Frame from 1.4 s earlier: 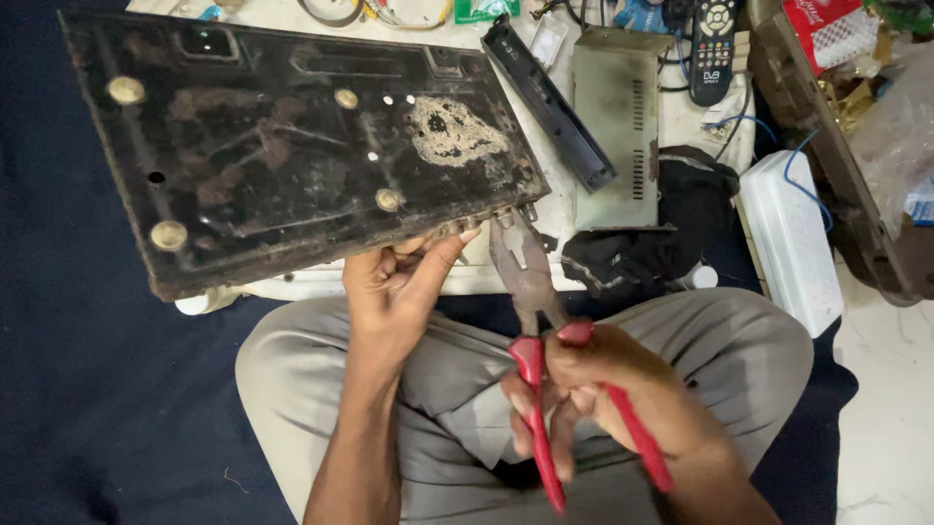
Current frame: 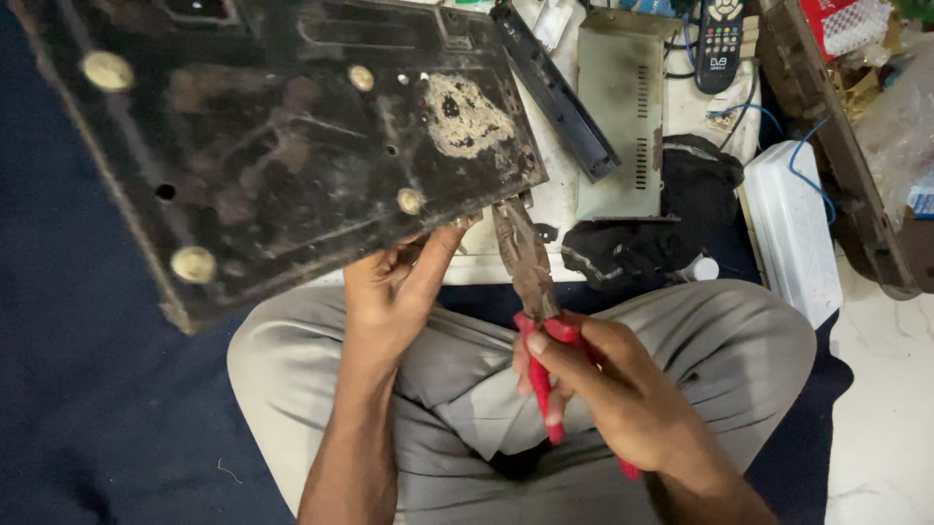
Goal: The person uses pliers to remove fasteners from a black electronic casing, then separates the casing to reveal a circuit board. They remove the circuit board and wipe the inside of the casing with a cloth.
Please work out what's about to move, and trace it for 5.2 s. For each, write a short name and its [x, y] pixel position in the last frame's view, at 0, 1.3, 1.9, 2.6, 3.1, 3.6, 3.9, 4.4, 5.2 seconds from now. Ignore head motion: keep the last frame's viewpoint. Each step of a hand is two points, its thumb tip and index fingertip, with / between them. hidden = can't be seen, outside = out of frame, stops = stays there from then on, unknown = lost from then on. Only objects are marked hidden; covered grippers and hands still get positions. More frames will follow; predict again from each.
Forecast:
right hand: [542, 340]/[517, 359] [596, 340]/[525, 365] [539, 340]/[519, 369] [568, 344]/[516, 362] [595, 346]/[521, 363] [564, 350]/[522, 382] [538, 351]/[528, 345] [592, 340]/[528, 370] [556, 347]/[518, 379]

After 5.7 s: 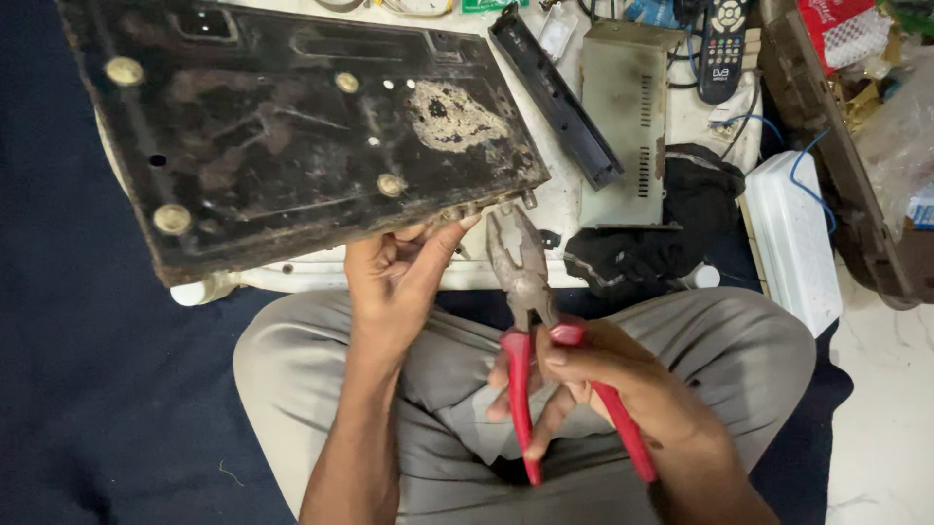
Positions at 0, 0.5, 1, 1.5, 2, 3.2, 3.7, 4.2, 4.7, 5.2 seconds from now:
left hand: [455, 230]/[436, 211] [456, 236]/[439, 196] [458, 238]/[451, 213] [451, 236]/[437, 213] [456, 235]/[442, 202] [456, 235]/[436, 197] [459, 237]/[440, 202] [464, 239]/[460, 211] [457, 241]/[440, 207] [457, 241]/[441, 206]
right hand: [554, 351]/[509, 369] [590, 340]/[537, 396] [540, 339]/[507, 365] [548, 346]/[502, 354] [586, 337]/[532, 387] [584, 351]/[523, 379] [589, 339]/[531, 372] [541, 352]/[531, 356] [586, 348]/[528, 372] [550, 350]/[518, 383]

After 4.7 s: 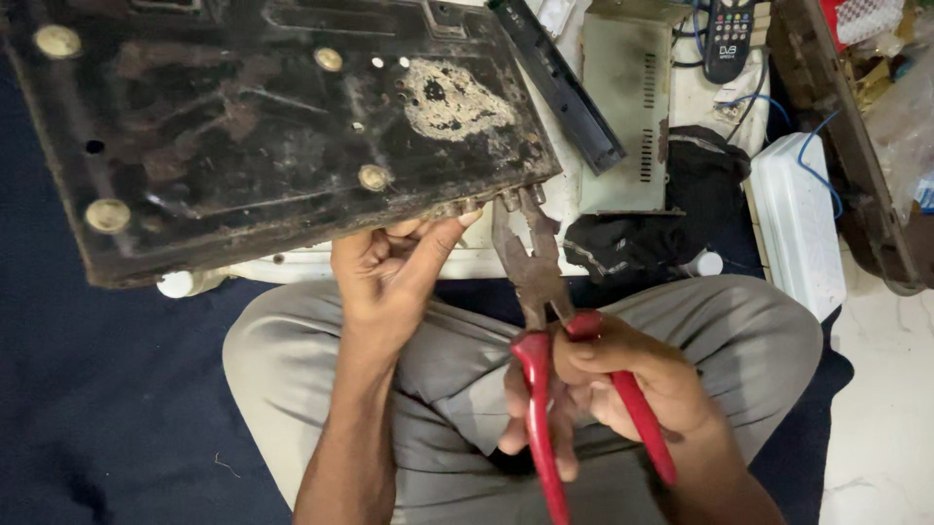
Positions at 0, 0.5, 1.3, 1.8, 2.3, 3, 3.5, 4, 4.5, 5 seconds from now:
rusty black metal casing: [277, 122] [279, 125] [273, 129] [276, 126] [280, 145] [266, 128] [256, 137] [265, 129] [267, 122] [271, 135]
red-handled pliers: [549, 311] [540, 306] [539, 303] [558, 311] [546, 293] [548, 310] [537, 294] [538, 306] [560, 312] [545, 295]
right hand: [587, 341]/[527, 366] [549, 343]/[516, 376] [562, 330]/[532, 368] [595, 331]/[538, 372] [530, 319]/[548, 330] [592, 337]/[525, 364] [527, 333]/[517, 338] [558, 343]/[504, 346] [599, 334]/[563, 401] [541, 336]/[538, 333]

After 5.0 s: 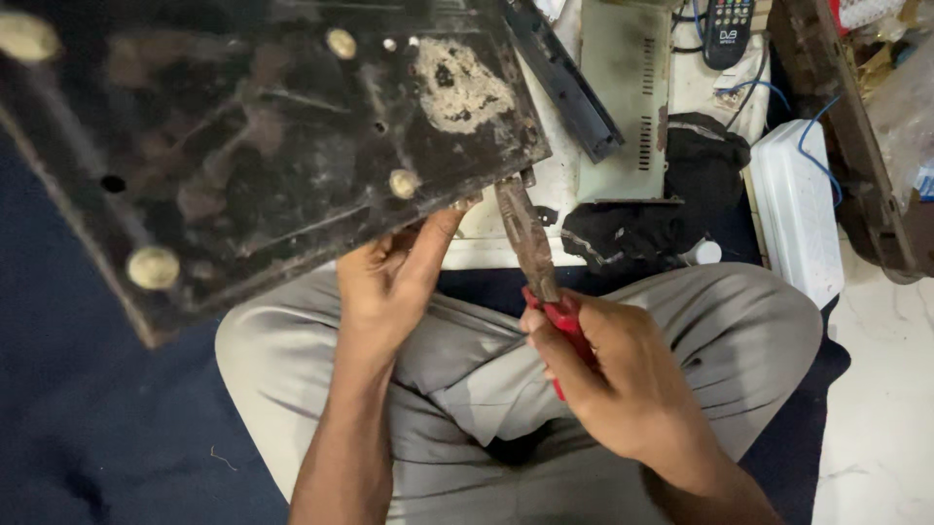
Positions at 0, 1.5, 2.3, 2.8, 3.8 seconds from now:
rusty black metal casing: [266, 124] [259, 103] [252, 107] [260, 107] [260, 105]
red-handled pliers: [546, 289] [556, 306] [551, 303] [545, 299] [557, 302]
left hand: [450, 217]/[444, 186] [451, 212]/[433, 179] [442, 216]/[420, 179] [450, 212]/[430, 180] [451, 211]/[433, 173]
right hand: [541, 330]/[538, 327] [592, 325]/[552, 384] [592, 327]/[521, 360] [572, 332]/[524, 370] [595, 323]/[540, 377]

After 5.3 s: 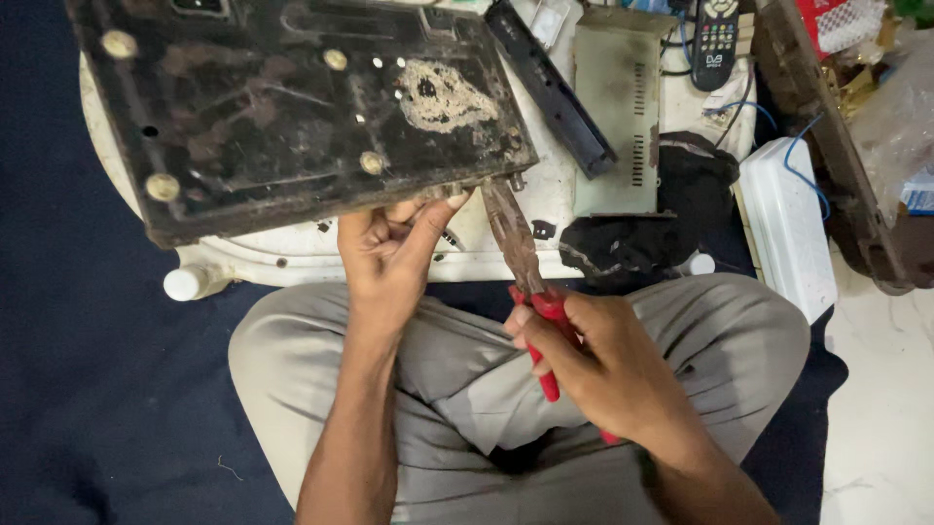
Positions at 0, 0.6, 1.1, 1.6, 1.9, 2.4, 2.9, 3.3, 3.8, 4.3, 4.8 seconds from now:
left hand: [446, 208]/[420, 167] [442, 211]/[408, 162] [447, 213]/[413, 165] [446, 211]/[424, 175] [442, 212]/[412, 167] [448, 214]/[417, 165] [448, 211]/[433, 183] [446, 209]/[425, 178] [446, 208]/[424, 171] [442, 206]/[416, 169] [445, 207]/[415, 162]
right hand: [530, 325]/[524, 331] [574, 325]/[508, 351] [569, 320]/[513, 347] [526, 327]/[512, 342] [552, 333]/[496, 350] [578, 316]/[518, 337] [530, 322]/[549, 351] [555, 322]/[499, 319] [525, 311]/[495, 340] [531, 314]/[491, 312] [561, 303]/[488, 336]

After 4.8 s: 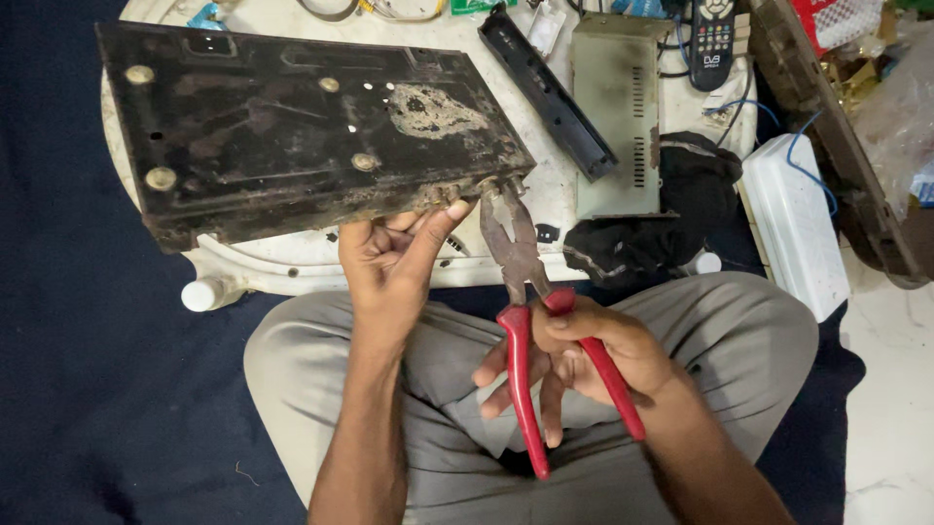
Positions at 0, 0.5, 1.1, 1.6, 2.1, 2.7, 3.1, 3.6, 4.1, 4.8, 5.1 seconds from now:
rusty black metal casing: [306, 131] [316, 130] [321, 127] [316, 129] [325, 122] [313, 136] [318, 129] [324, 127] [322, 130] [322, 131] [309, 133]
left hand: [449, 217]/[418, 175] [452, 218]/[420, 174] [456, 220]/[428, 179] [452, 219]/[427, 179] [453, 217]/[424, 176] [447, 217]/[415, 179] [455, 216]/[434, 186] [454, 218]/[431, 182] [453, 216]/[434, 187] [453, 216]/[438, 186] [448, 216]/[426, 185]
right hand: [564, 305]/[495, 340] [566, 317]/[500, 330] [569, 321]/[506, 331] [571, 316]/[503, 337] [535, 317]/[513, 353] [555, 312]/[499, 328] [569, 293]/[580, 348] [550, 303]/[508, 324] [576, 299]/[522, 333] [527, 308]/[509, 338] [566, 308]/[558, 362]

